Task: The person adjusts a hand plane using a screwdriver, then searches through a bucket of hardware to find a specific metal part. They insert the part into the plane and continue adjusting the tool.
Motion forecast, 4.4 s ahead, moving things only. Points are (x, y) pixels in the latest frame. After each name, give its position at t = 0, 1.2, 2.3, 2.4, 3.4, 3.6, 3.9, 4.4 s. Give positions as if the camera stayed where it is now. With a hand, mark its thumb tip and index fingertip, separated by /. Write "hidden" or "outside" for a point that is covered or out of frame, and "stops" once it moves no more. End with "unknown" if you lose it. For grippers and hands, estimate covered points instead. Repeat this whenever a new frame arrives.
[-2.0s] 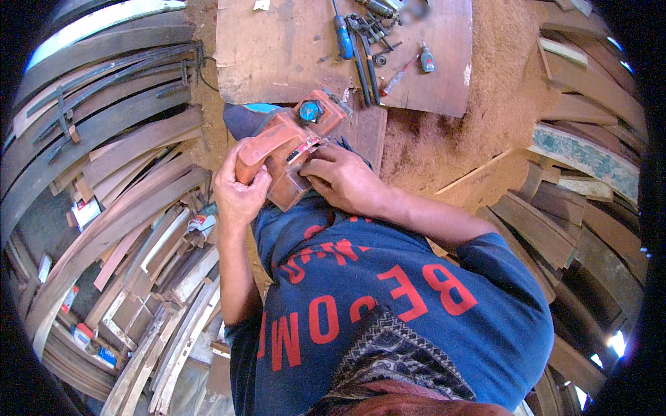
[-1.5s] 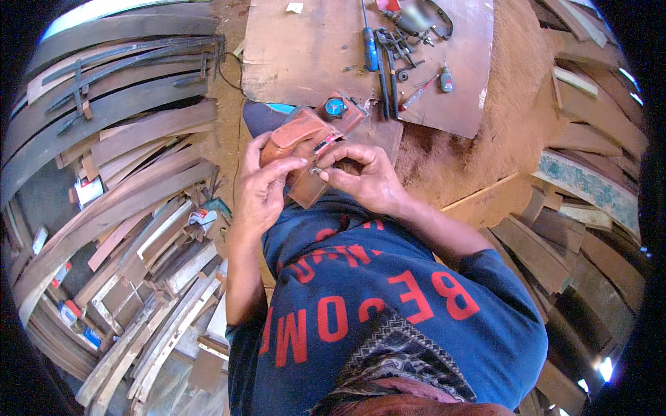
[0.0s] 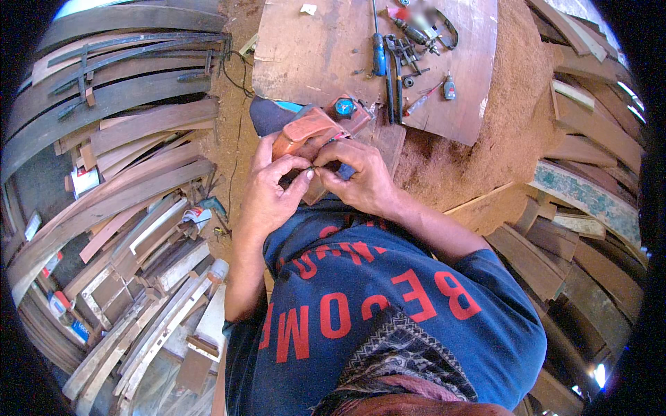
orange electric hand planer: (321, 135) (320, 134) (315, 143) (314, 142) (310, 150) stops
small metal spring part: (312, 168) (309, 168) (330, 161) (330, 161) (314, 180) (313, 180) (314, 180) hidden
left hand: (307, 176)/(305, 165) (302, 173)/(300, 166) (285, 150)/(276, 137) (282, 151)/(274, 140) (273, 165)/(265, 156) stops
right hand: (322, 171)/(322, 164) (318, 173)/(318, 163) (344, 165)/(342, 158) (344, 167)/(341, 160) (323, 187)/(322, 180) stops

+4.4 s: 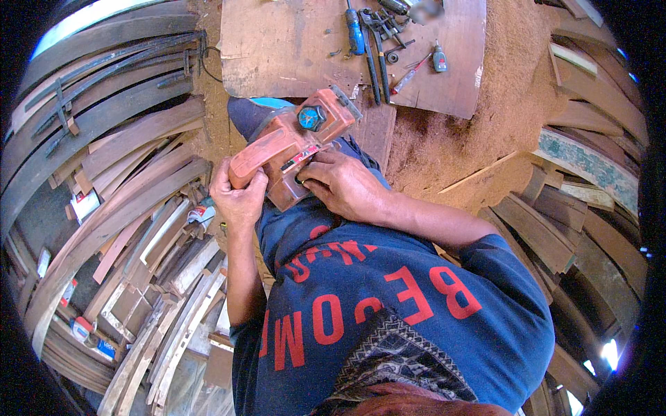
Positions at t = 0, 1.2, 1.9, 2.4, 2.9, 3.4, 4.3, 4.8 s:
right hand: (310, 186)/(306, 178) (315, 180)/(310, 171) (324, 185)/(308, 176) (320, 184)/(311, 175) (311, 177)/(310, 166) (310, 180)/(310, 170) (312, 171)/(310, 161) (315, 180)/(313, 171)

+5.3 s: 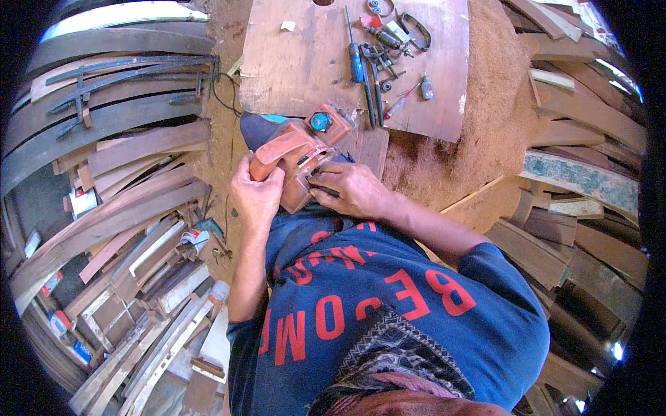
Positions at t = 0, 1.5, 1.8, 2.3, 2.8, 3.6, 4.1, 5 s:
right hand: (318, 197)/(315, 181) (321, 189)/(318, 168) (318, 192)/(316, 170) (318, 195)/(316, 173) (319, 192)/(318, 172) (318, 195)/(313, 173) stops

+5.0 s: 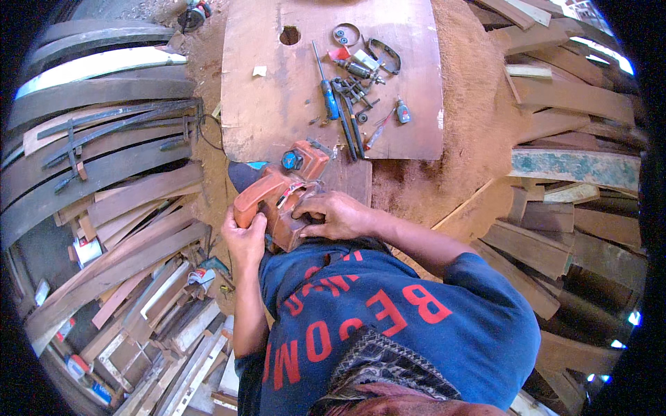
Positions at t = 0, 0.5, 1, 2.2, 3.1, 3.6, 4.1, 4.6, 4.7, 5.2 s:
right hand: (306, 236)/(299, 216) (392, 77)/(391, 70) (394, 56)/(394, 52) (305, 219)/(302, 215) (305, 216)/(300, 211) (303, 216)/(300, 213) (299, 219)/(298, 213) stops

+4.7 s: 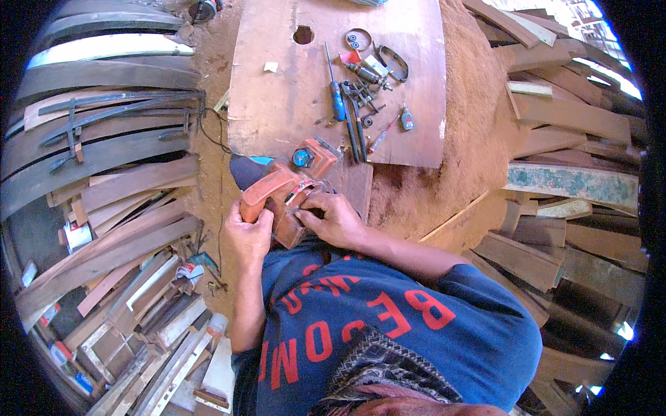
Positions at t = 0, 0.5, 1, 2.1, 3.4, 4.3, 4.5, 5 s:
small clear and red screwdriver: (380, 136) (380, 136) (380, 136) (418, 99) (320, 178) (309, 173) (310, 177) (311, 178)
left hand: (264, 210)/(254, 197) (265, 208)/(255, 196) (262, 208)/(253, 195) (274, 197)/(261, 190) (264, 202)/(258, 194) stops
right hand: (300, 216)/(302, 211) (299, 214)/(298, 209) (304, 206)/(307, 202) (420, 118)/(421, 110) (329, 172)/(326, 153) (313, 167)/(306, 146) stops

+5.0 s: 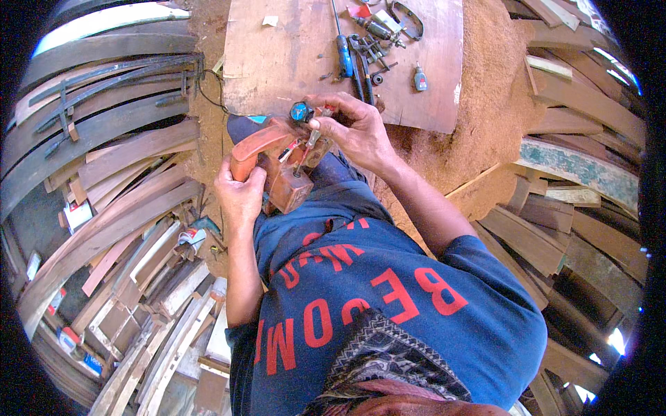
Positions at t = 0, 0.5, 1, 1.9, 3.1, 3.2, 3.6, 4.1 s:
orange electric hand planer: (281, 156) (281, 157) (279, 156) (280, 157) (266, 87) (264, 70) (291, 42) (296, 39)
small clear and red screwdriver: (312, 138) (315, 137) (315, 136) (313, 136) (421, 74) (419, 74) (413, 78) hidden
left hand: (256, 167)/(248, 154) (257, 166)/(249, 154) (256, 168)/(248, 154) (256, 168)/(248, 154) (256, 104)/(247, 101) (259, 86)/(249, 82) (288, 51)/(279, 49) (296, 48)/(284, 42)
right hand: (315, 124)/(310, 104) (320, 127)/(311, 103) (319, 126)/(312, 100) (317, 126)/(308, 105) (416, 72)/(421, 65) (413, 74)/(419, 65) (402, 80)/(413, 74) (386, 80)/(392, 72)

